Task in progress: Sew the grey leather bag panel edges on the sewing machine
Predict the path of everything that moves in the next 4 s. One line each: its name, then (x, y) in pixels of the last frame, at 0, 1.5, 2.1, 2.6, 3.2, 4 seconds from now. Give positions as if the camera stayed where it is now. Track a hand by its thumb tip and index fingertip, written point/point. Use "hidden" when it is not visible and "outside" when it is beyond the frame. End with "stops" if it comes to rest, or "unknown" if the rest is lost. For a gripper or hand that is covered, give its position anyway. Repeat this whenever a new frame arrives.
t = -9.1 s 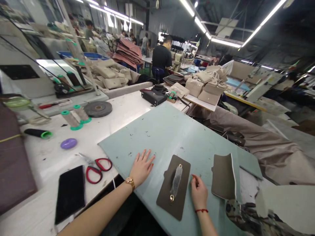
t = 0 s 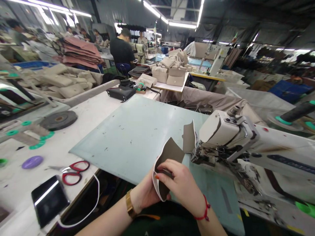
grey leather bag panel with wrapped handle: (167, 164) (167, 198) (169, 199) (159, 176) (170, 183) (182, 149)
small dark thread snips: (166, 173) (193, 192) (190, 192) (190, 196) (189, 200) hidden
left hand: (163, 163)/(172, 175) (156, 164)/(163, 163) (162, 165)/(165, 170) (158, 168)/(160, 172) (162, 198)/(164, 188) (193, 152)/(191, 151)
right hand: (158, 175)/(157, 175) (181, 186)/(181, 197) (178, 185)/(183, 199) (168, 176)/(167, 181) (180, 193)/(178, 197) (197, 160)/(192, 165)

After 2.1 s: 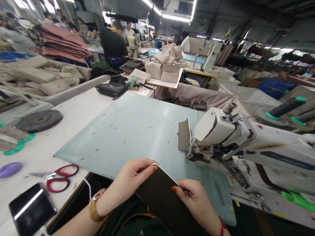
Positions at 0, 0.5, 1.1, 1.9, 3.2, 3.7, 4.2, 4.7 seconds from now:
grey leather bag panel with wrapped handle: (165, 200) (156, 178) (168, 182) (180, 146) (181, 144) (181, 142) (181, 138) (174, 142)
small dark thread snips: (186, 191) (186, 195) (185, 198) hidden hidden hidden (196, 165) (200, 169)
left hand: (156, 167)/(160, 171) (153, 170)/(154, 174) (158, 198)/(160, 188) (189, 149)/(186, 148) (190, 152)/(187, 154) (188, 150)/(186, 152) (188, 150)/(186, 151) (190, 154)/(188, 157)
right hand: (174, 186)/(179, 199) (163, 177)/(163, 182) (176, 192)/(174, 195) (193, 157)/(188, 163) (192, 156)/(187, 164) (192, 156)/(184, 158) (191, 160)/(184, 162) (195, 164)/(191, 169)

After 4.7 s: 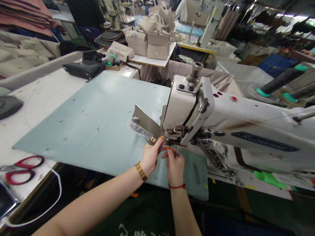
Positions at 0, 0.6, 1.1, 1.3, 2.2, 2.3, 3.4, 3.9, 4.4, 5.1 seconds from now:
grey leather bag panel with wrapped handle: (147, 127) (145, 138) (145, 138) (145, 138) (145, 138) (145, 138) (139, 136) (139, 136) (138, 133) (139, 128)
grey leather bag panel with wrapped handle: (164, 118) (164, 118) (159, 105) (128, 107) (199, 65) hidden hidden hidden hidden hidden
small dark thread snips: (175, 153) (185, 171) (170, 166) (159, 143) (176, 167) (171, 157) (172, 151) (168, 155) (170, 155) hidden
left hand: (163, 138)/(162, 142) (154, 124)/(150, 132) (162, 104)/(163, 109) (140, 107)/(144, 110) (146, 139)/(153, 137) (137, 171)/(143, 160) (159, 143)/(161, 135) (159, 139)/(160, 137) (160, 139)/(159, 138) (162, 129)/(165, 133)
right hand: (169, 148)/(165, 154) (178, 164)/(176, 165) (168, 167)/(168, 163) (158, 144)/(160, 140) (174, 161)/(170, 161) (170, 155)/(168, 150) (167, 145)/(164, 153) (165, 150)/(159, 157) (165, 148)/(160, 156) (166, 141)/(161, 148)

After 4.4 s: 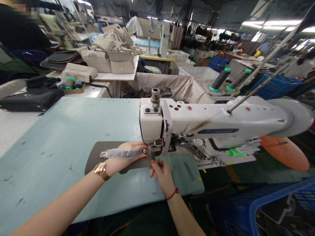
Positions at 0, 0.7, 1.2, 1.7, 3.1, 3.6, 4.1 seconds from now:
grey leather bag panel with wrapped handle: (121, 157) (121, 151) (126, 150) (126, 154) (127, 154) (128, 154) (126, 152)
small dark thread snips: (160, 165) hidden hidden (161, 156) hidden hidden hidden
left hand: (146, 153)/(145, 153) (145, 144)/(149, 146) (136, 164)/(138, 161) (147, 154)/(145, 164) unknown
right hand: (154, 160)/(151, 169) (153, 152)/(150, 161) (153, 150)/(150, 159) (153, 151)/(152, 163) (153, 152)/(152, 161) stops

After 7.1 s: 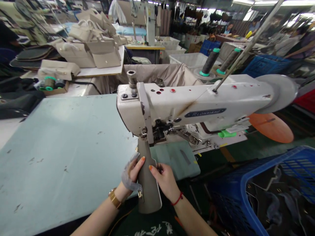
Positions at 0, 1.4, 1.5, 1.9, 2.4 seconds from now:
grey leather bag panel with wrapped handle: (148, 177) (145, 169) (144, 167) (142, 161) (138, 156)
small dark thread snips: (159, 168) (158, 157) (157, 156) hidden hidden
left hand: (144, 158)/(148, 158) (144, 148)/(142, 143) (144, 146)/(142, 142) (143, 140)/(141, 134) (142, 140)/(142, 134)
right hand: (151, 166)/(153, 174) (149, 156)/(152, 164) (149, 155)/(152, 162) (147, 148)/(146, 147) (146, 145)/(145, 147)

